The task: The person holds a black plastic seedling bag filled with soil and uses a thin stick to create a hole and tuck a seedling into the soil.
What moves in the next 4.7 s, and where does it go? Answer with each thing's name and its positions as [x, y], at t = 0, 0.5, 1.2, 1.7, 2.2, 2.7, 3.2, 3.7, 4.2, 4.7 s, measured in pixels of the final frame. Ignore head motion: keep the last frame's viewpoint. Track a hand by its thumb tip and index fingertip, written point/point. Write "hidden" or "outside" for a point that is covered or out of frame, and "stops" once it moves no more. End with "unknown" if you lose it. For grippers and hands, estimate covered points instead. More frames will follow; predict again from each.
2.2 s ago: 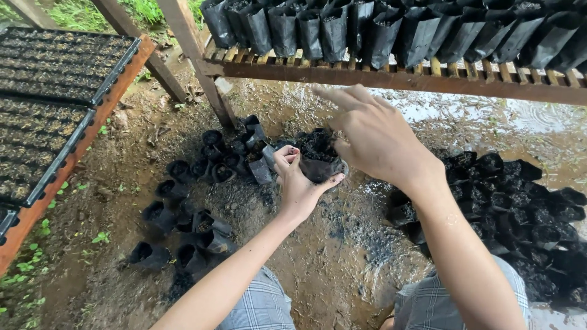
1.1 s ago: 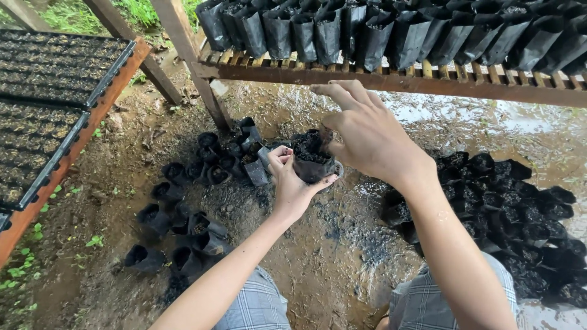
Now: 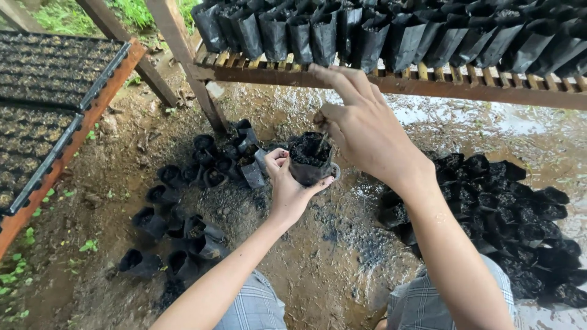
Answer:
right hand: [331, 123]/[327, 126] [337, 131]/[333, 131] [322, 148]/[322, 142] [332, 144]/[319, 128] [323, 143]/[317, 138] [314, 151]/[329, 143] [336, 151]/[331, 148] [348, 147]/[323, 142] [336, 149]/[308, 123] [347, 111]/[364, 126]

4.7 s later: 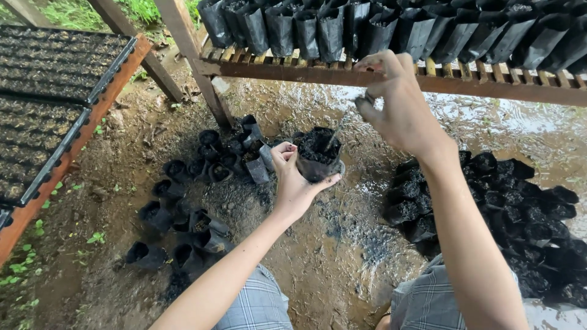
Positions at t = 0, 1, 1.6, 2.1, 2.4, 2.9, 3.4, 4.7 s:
black soil-filled seedling bag: [319, 155] [312, 152] [323, 158] [321, 158] [327, 159] [323, 159] [331, 163] [334, 164]
thin muddy stick: [338, 131] [327, 137] [344, 144] [343, 143] [338, 152] [353, 139] [356, 144] [358, 150]
left hand: [339, 174]/[301, 156] [331, 171]/[303, 157] [340, 179]/[312, 164] [340, 182]/[308, 160] [346, 182]/[317, 164] [344, 183]/[312, 165] [350, 186]/[321, 168] [349, 189]/[319, 168]
right hand: [355, 108]/[372, 124] [334, 119]/[339, 97] [354, 142]/[358, 143] [365, 132]/[363, 134] [356, 141]/[350, 141] [370, 128]/[365, 128] stops

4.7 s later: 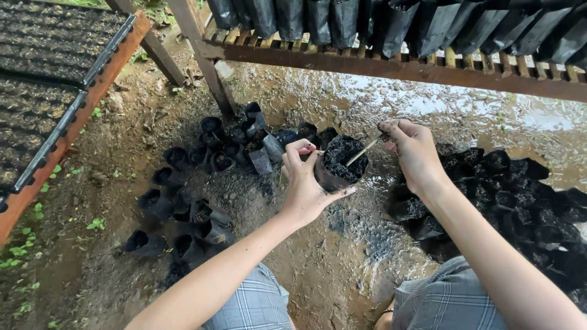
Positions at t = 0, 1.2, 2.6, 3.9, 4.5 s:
black soil-filled seedling bag: [341, 163] [340, 167] [334, 159] [323, 150] [313, 144]
thin muddy stick: [368, 148] [373, 130] [364, 133] [355, 139] [356, 146]
left hand: [357, 191]/[325, 167] [346, 192]/[325, 162] [350, 185]/[318, 160] [345, 170]/[307, 149] [334, 160]/[300, 148]
right hand: [382, 124]/[378, 127] [386, 115]/[391, 123] [391, 116]/[388, 131] [368, 131]/[377, 135] [373, 144]/[387, 161]

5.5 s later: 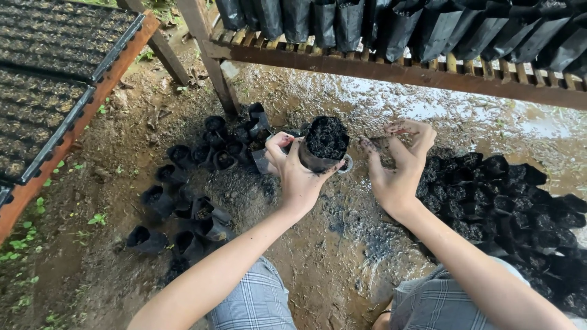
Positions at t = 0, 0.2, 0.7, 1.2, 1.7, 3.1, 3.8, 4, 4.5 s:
black soil-filled seedling bag: [325, 144] [324, 144] [321, 143] [325, 146] [331, 151] [341, 161] [371, 154] [363, 139] [343, 102]
thin muddy stick: [361, 141] [358, 144] [355, 151] [370, 129] [363, 137] [367, 134] [383, 117] [375, 102] [360, 76]
left hand: [346, 161]/[310, 141] [346, 162]/[309, 139] [342, 162]/[307, 141] [346, 166]/[310, 144] [348, 173]/[317, 149] [352, 187]/[326, 160] [386, 177]/[354, 163] [372, 168]/[344, 144] [355, 124]/[330, 107]
right hand: [373, 142]/[383, 158] [370, 146]/[379, 162] [366, 156]/[378, 162] [378, 132]/[382, 133] [372, 133]/[369, 131] [377, 131]/[378, 135] [393, 105]/[401, 112] [379, 95]/[393, 96] [368, 76]/[376, 75]

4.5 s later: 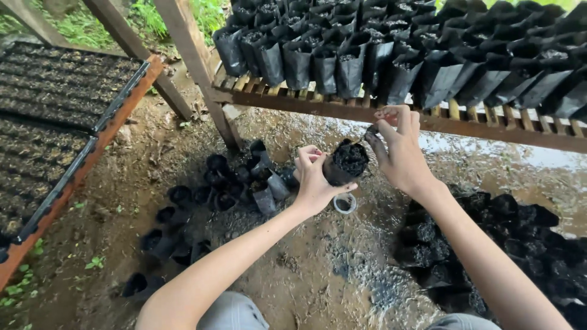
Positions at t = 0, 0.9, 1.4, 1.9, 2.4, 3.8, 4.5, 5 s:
black soil-filled seedling bag: [346, 162] [313, 210] [307, 230] [304, 228] [315, 233] [330, 234] [328, 231] [326, 227]
thin muddy stick: [362, 139] [334, 184] [326, 201] [328, 202] [336, 205] [348, 211] [356, 219] [348, 224]
left hand: [358, 187]/[332, 165] [330, 236]/[303, 205] [317, 261]/[294, 221] [318, 259]/[292, 216] [327, 261]/[305, 219] [337, 265]/[319, 225] [336, 261]/[317, 221] [334, 257]/[315, 222]
right hand: [371, 139]/[378, 139] [340, 181]/[346, 186] [337, 202]/[337, 192] [343, 201]/[343, 201] [346, 215]/[344, 214] [365, 208]/[361, 208] [366, 209]/[364, 214] [355, 222]/[361, 223]

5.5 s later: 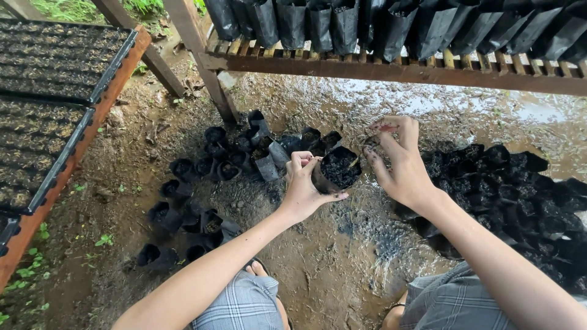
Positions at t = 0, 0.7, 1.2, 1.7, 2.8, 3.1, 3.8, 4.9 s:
black soil-filled seedling bag: [337, 171] [353, 151] [347, 149] [340, 142] [334, 160] stops
thin muddy stick: [360, 158] [367, 131] [365, 132] hidden [364, 149] [349, 161] [350, 164] [346, 155]
left hand: [346, 195]/[326, 170] [366, 175]/[340, 151] [363, 172]/[336, 153] [359, 163]/[332, 142] [350, 185]/[321, 155] stops
right hand: [370, 151]/[378, 154] [377, 121]/[379, 120] [373, 122]/[377, 115] unknown

